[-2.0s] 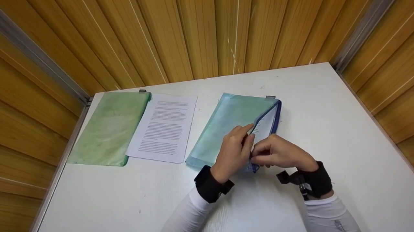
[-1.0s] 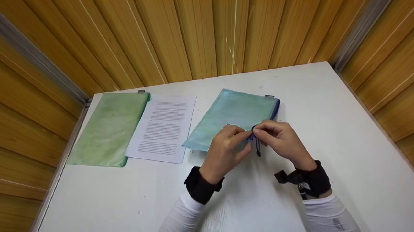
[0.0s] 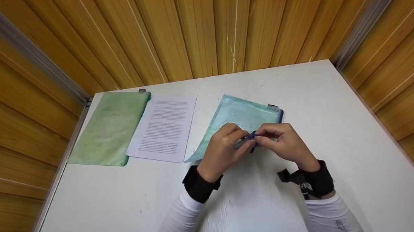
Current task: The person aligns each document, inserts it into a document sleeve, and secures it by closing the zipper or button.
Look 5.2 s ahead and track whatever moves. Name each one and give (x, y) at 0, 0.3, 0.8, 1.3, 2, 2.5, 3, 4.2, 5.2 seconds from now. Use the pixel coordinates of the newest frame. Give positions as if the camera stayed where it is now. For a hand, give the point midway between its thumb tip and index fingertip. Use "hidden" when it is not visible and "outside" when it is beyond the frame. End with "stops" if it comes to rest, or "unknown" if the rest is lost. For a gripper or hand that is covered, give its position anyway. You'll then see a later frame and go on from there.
left hand: (255, 141) (253, 141) (253, 138) (251, 138) stops
right hand: (259, 142) (258, 141) (260, 140) (262, 140) (262, 138) (262, 138) (264, 137) (270, 133) (272, 132)

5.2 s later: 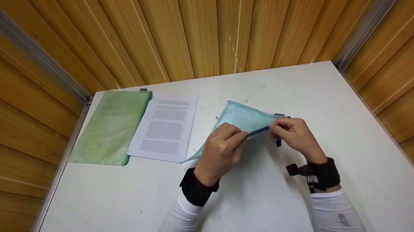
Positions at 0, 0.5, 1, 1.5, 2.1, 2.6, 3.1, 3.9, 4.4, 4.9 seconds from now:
right hand: (274, 133) (276, 131) (277, 128) (278, 128) (280, 127) (282, 126) (283, 125) (285, 124) stops

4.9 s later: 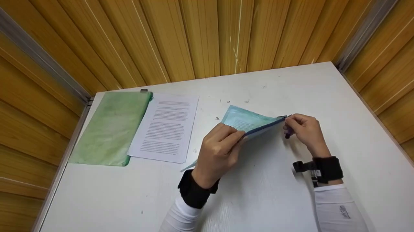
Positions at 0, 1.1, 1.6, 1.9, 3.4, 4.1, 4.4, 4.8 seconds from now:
blue zippered sleeve with document: (237, 128) (236, 130) (236, 130) (236, 130) (236, 131) (236, 132) (238, 133) (246, 141)
left hand: (248, 136) (246, 136) (246, 136) (246, 136) (245, 136) (247, 136) (253, 138) (280, 153)
right hand: (288, 123) (292, 122) (292, 123) (293, 123) (296, 123) (290, 125) (279, 129) (277, 129)

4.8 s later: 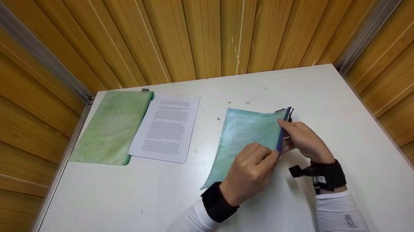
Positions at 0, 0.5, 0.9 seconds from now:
left hand: (281, 155) (297, 172) unknown

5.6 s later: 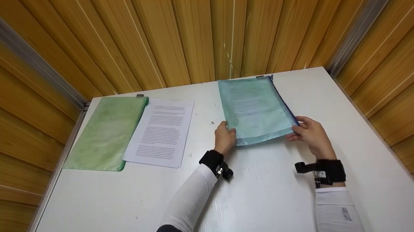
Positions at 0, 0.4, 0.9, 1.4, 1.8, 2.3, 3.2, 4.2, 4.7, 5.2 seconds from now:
green zippered sleeve: (107, 132) (107, 132) (107, 132) (107, 132) (107, 132) (107, 132) (107, 132) (105, 132) (113, 139) (125, 147)
left hand: (236, 128) (235, 130) (233, 134) (224, 138) (201, 149) (161, 157) (125, 166) (121, 161) (131, 158) (150, 162)
right hand: (297, 124) (297, 127) (298, 128) (297, 129) (283, 127) (228, 137) (143, 155) (136, 157) (132, 150) (147, 139)

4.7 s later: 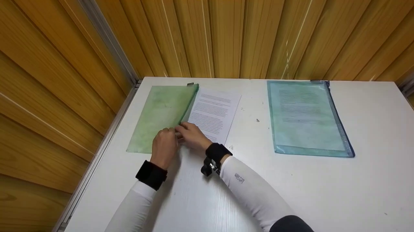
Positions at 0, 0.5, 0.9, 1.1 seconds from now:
green zippered sleeve: (163, 117) (172, 127) (183, 133) hidden
left hand: (177, 138) (195, 145) (206, 155) unknown
right hand: (178, 131) (193, 124) (204, 118) unknown

